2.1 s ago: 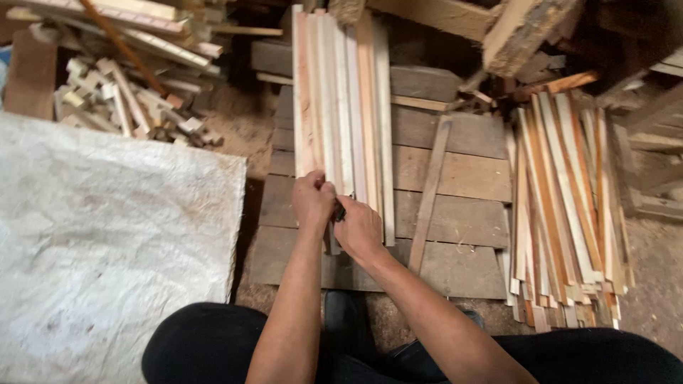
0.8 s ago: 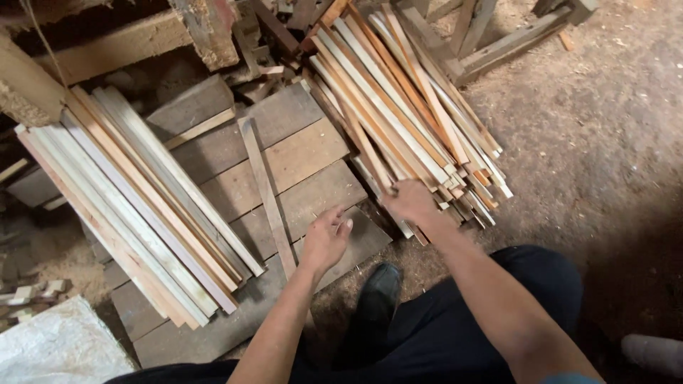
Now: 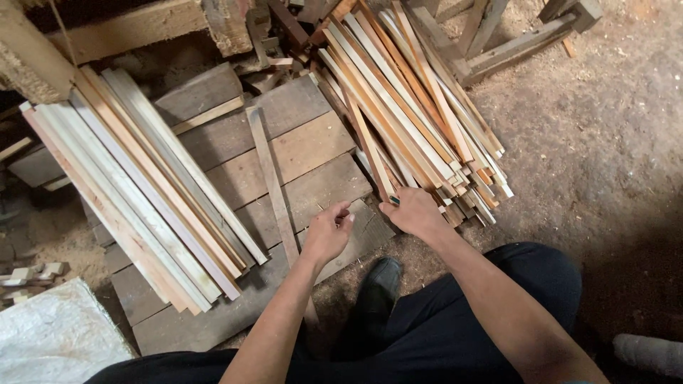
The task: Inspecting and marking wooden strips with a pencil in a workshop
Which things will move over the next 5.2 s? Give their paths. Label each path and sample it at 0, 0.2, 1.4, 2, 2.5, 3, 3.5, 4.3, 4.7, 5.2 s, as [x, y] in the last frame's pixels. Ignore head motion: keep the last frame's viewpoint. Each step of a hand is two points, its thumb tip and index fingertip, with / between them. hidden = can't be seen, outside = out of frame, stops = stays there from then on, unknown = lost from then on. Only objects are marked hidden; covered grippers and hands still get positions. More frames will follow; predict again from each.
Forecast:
dark wooden template stick: [281, 211] [281, 211] [281, 211] [278, 209] [301, 193] [254, 206] [247, 211] [193, 180] [193, 176] [171, 182]
pale wooden strip with orange edge: [370, 151] [366, 154] [225, 174] [191, 208] [214, 215] [242, 200] [241, 205] [194, 179] [196, 178] [170, 181]
dark green pencil: [393, 199] [389, 208] [332, 283] hidden hidden [325, 263] [317, 275] [315, 258] [313, 251] [310, 243]
left hand: [351, 218]/[347, 205] [350, 223]/[346, 209] [259, 218]/[251, 203] [224, 241]/[219, 229] [249, 240]/[239, 224] [282, 244]/[274, 215] [277, 238]/[269, 214] [252, 239]/[243, 213] [268, 237]/[264, 223] [254, 231]/[247, 220]
right hand: [383, 210]/[400, 214] [377, 217]/[396, 226] [323, 302]/[337, 302] [294, 262]/[306, 254] [326, 240]/[335, 221] [303, 261]/[307, 244] [299, 270]/[302, 256] [285, 273]/[296, 270] [318, 211]/[303, 225] [296, 231]/[290, 240]

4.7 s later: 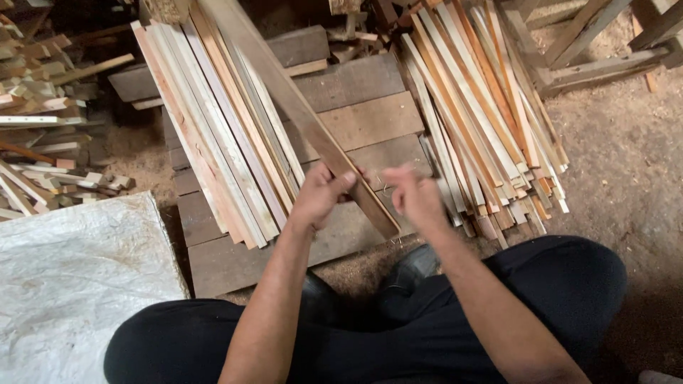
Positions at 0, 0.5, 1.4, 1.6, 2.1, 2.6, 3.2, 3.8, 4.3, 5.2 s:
dark wooden template stick: [299, 112] [280, 114] [286, 111] [220, 106] [281, 113] [324, 125] [320, 143] [275, 118] [315, 157] [346, 165]
pale wooden strip with orange edge: [309, 111] [287, 109] [292, 106] [223, 99] [288, 108] [331, 118] [327, 136] [280, 111] [324, 149] [355, 157]
dark green pencil: [390, 201] [390, 192] [386, 186] [398, 194] [388, 207] [386, 158] [389, 174] [403, 184] [405, 201] [377, 141]
left hand: [357, 176]/[354, 166] [344, 170]/[339, 160] [354, 175]/[353, 164] [310, 156]/[302, 146] [345, 176]/[337, 160] [378, 193]/[371, 187] [370, 190]/[361, 199] [337, 172]/[331, 157] [337, 167]/[330, 156] [369, 192]/[363, 180]
right hand: [404, 164]/[382, 178] [381, 178]/[370, 187] [377, 172]/[361, 180] [392, 191]/[382, 200] [366, 216]/[372, 206] [382, 143]/[369, 139] [376, 156]/[360, 173] [387, 182]/[382, 172] [386, 197]/[384, 185] [360, 119]/[343, 143]

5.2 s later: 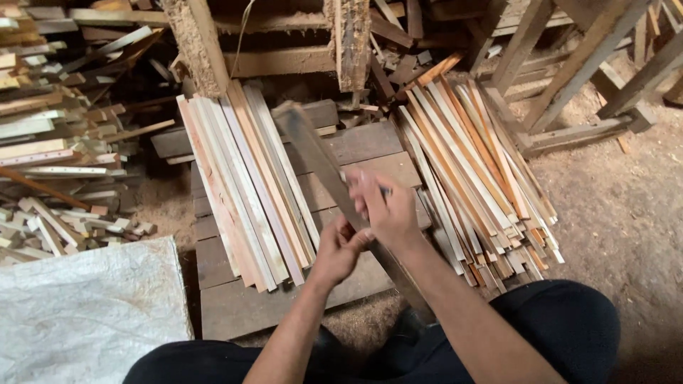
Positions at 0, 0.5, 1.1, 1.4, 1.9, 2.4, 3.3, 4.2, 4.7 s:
dark wooden template stick: [350, 208] [359, 224] [313, 200] [343, 214] [356, 226] [351, 220] stops
pale wooden strip with orange edge: [357, 203] [365, 220] [318, 195] [352, 212] [382, 223] [368, 229] [236, 206] [233, 194] [233, 194]
dark green pencil: [376, 188] [356, 163] [402, 231] [385, 248] [385, 246] [385, 245] [255, 243] [269, 226] [414, 223]
left hand: [370, 234]/[365, 224] [379, 241]/[375, 236] [325, 204]/[318, 197] [359, 226]/[355, 225] [359, 241]/[355, 233] [362, 239]/[364, 243] [244, 227]/[237, 220] [237, 214]/[237, 210] [375, 228]/[370, 215]
right hand: [361, 170]/[347, 189] [349, 153]/[335, 154] [393, 223]/[386, 219] [370, 241]/[370, 242] [390, 231]/[385, 239] [376, 242]/[378, 240] [260, 252]/[251, 236] [264, 228]/[260, 221] [407, 218]/[406, 218]

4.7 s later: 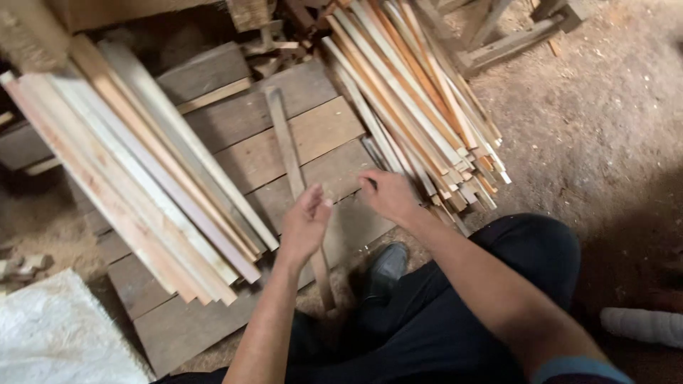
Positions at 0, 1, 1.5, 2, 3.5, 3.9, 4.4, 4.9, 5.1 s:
dark wooden template stick: [298, 192] [298, 192] [298, 192] [298, 192] [298, 192] [298, 192] [298, 192] [309, 193] [315, 187]
orange-brown wooden strip: hidden [390, 105] [346, 152] [375, 164] [395, 176] [377, 148] [300, 199] [254, 204] [261, 206]
dark green pencil: [370, 182] [431, 166] [411, 175] [387, 186] [416, 158] [392, 172] [326, 209] hidden hidden
left hand: [328, 204]/[319, 187] [390, 191]/[382, 181] [352, 182]/[345, 176] [365, 209]/[368, 199] [374, 209]/[418, 235] [378, 205]/[369, 213] [309, 201]/[313, 212] [263, 213]/[262, 213] [269, 216]/[270, 213]
right hand: [362, 180]/[360, 178] [424, 181]/[419, 165] [383, 234]/[379, 229] [365, 179]/[365, 178] [389, 150]/[396, 157] [371, 171]/[367, 166] [318, 215]/[304, 205] [304, 239]/[328, 223] [315, 230]/[330, 224]

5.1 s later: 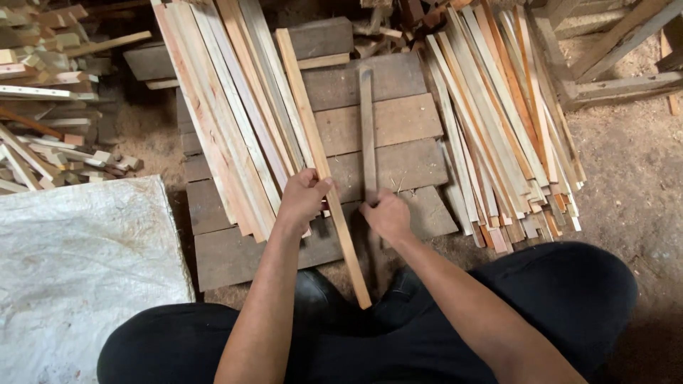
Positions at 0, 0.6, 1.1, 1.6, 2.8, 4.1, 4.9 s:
dark wooden template stick: [369, 171] [353, 126] [346, 163] [345, 163] [308, 130] [254, 86] [263, 77]
orange-brown wooden strip: [322, 169] [350, 161] [351, 159] [351, 157] [314, 124] [260, 80] [268, 70]
dark green pencil: hidden hidden [395, 212] [395, 213] [397, 217] [426, 195] [420, 201]
left hand: [326, 179]/[327, 177] [370, 189]/[371, 170] [371, 185]/[367, 167] [369, 183]/[365, 164] [333, 151]/[325, 132] [336, 156]/[330, 142] [348, 157]/[339, 144]
right hand: [359, 208]/[373, 208] [378, 211]/[392, 189] [377, 220]/[385, 196] [376, 222]/[385, 199] [376, 223]/[377, 213] [420, 188]/[407, 187] [417, 196]/[404, 200]

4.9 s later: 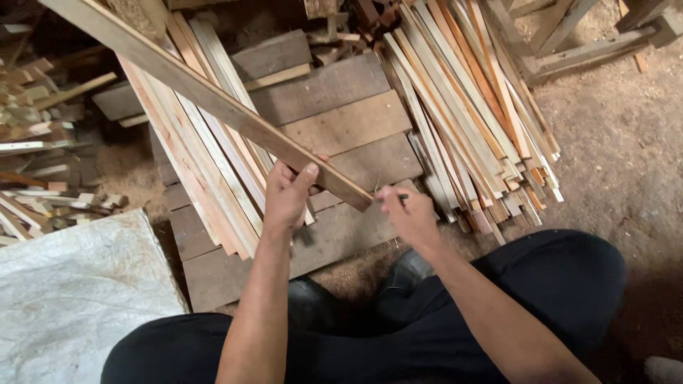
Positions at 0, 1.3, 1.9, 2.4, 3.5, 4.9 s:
dark wooden template stick: [219, 105] [262, 125] [266, 108] [247, 120] [330, 164] [316, 166]
orange-brown wooden strip: [224, 97] [269, 118] [274, 102] [252, 113] [339, 157] [324, 157]
dark green pencil: [393, 197] [382, 209] [382, 190] [385, 193] [369, 159] [385, 205]
left hand: [314, 167]/[305, 155] [316, 167]/[310, 157] [335, 178]/[329, 163] [319, 174]/[310, 162] [361, 190]/[354, 176] [334, 173]/[324, 156]
right hand: [389, 193]/[377, 199] [358, 221]/[366, 211] [370, 178]/[361, 187] [373, 184]/[363, 204] [357, 147]/[343, 139] [366, 211]/[370, 196]

